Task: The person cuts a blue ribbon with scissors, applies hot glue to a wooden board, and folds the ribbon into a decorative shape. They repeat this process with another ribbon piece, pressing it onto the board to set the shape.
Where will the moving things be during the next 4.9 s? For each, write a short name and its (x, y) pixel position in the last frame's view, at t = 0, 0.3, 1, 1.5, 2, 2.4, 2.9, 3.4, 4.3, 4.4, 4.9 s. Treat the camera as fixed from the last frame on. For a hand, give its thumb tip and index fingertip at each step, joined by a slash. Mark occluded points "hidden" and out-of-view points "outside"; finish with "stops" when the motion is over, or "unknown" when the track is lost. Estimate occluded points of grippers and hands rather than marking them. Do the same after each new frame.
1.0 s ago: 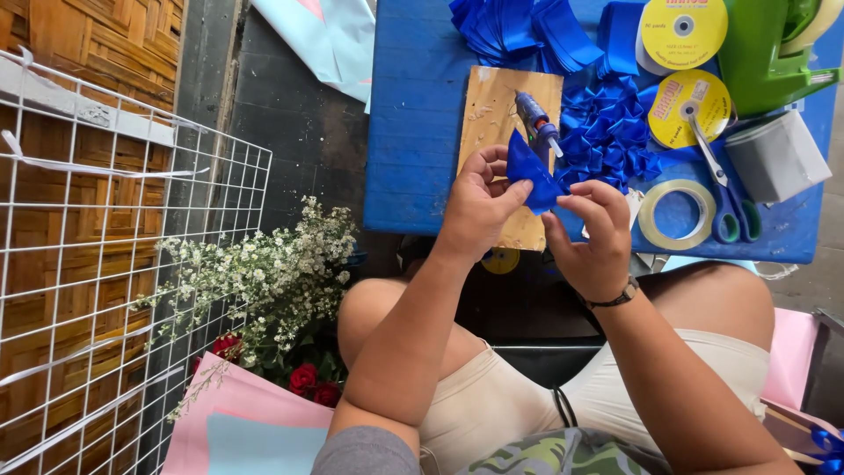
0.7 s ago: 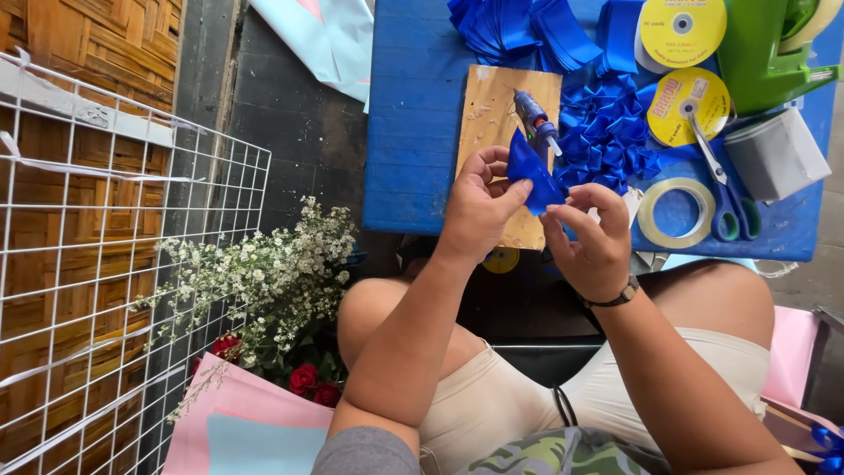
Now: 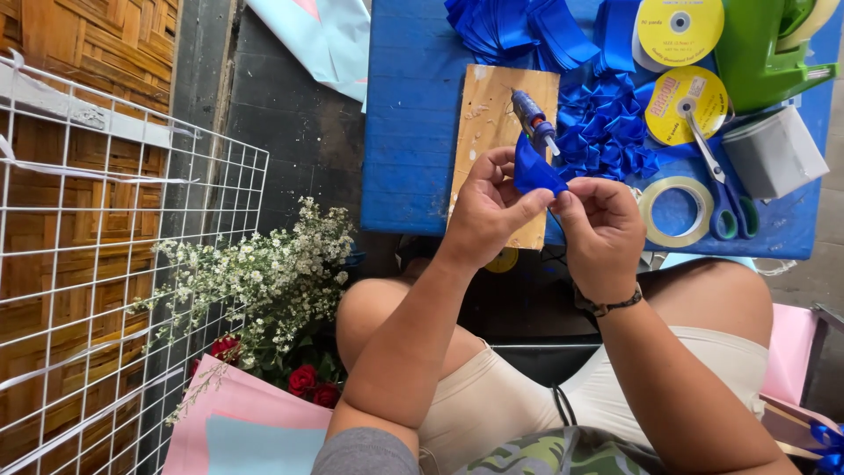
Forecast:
blue satin ribbon piece: (535, 169) (532, 170) (534, 174) (526, 172) (545, 171) (551, 169) (558, 178) (555, 178) (555, 185) (553, 184) (547, 178)
left hand: (548, 200)/(525, 157) (547, 198)/(523, 156) (545, 192)/(522, 156) (540, 197)/(518, 150) (549, 197)/(529, 149) (544, 194)/(528, 149) (548, 206)/(540, 147) (539, 203)/(533, 147) (558, 204)/(548, 163) stops
right hand: (565, 192)/(575, 189) (562, 195)/(585, 182) (563, 191)/(581, 173) (579, 197)/(584, 172) (560, 206)/(562, 198) (558, 195)/(568, 195) (556, 197)/(571, 193) (555, 195)/(566, 193) (586, 184)/(580, 187) (582, 187)/(575, 189) (572, 189)/(566, 185)

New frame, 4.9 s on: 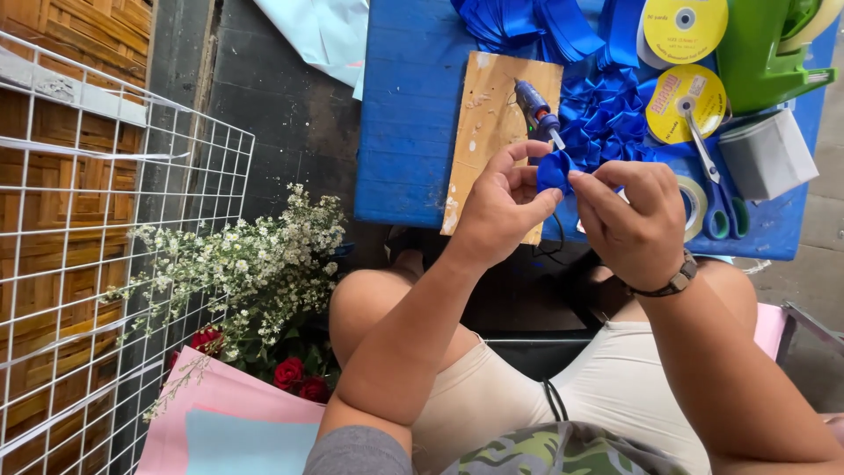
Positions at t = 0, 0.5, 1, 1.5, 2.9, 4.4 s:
left hand: (562, 194)/(552, 153) (558, 191)/(541, 146) (562, 199)/(547, 153) (559, 201)/(547, 158) (566, 195)/(561, 190) (566, 194)/(561, 188)
right hand: (580, 183)/(574, 179) (588, 191)/(559, 175) (578, 187)/(568, 185) (570, 186)/(564, 187) (579, 182)/(570, 201) (579, 187)/(574, 179)

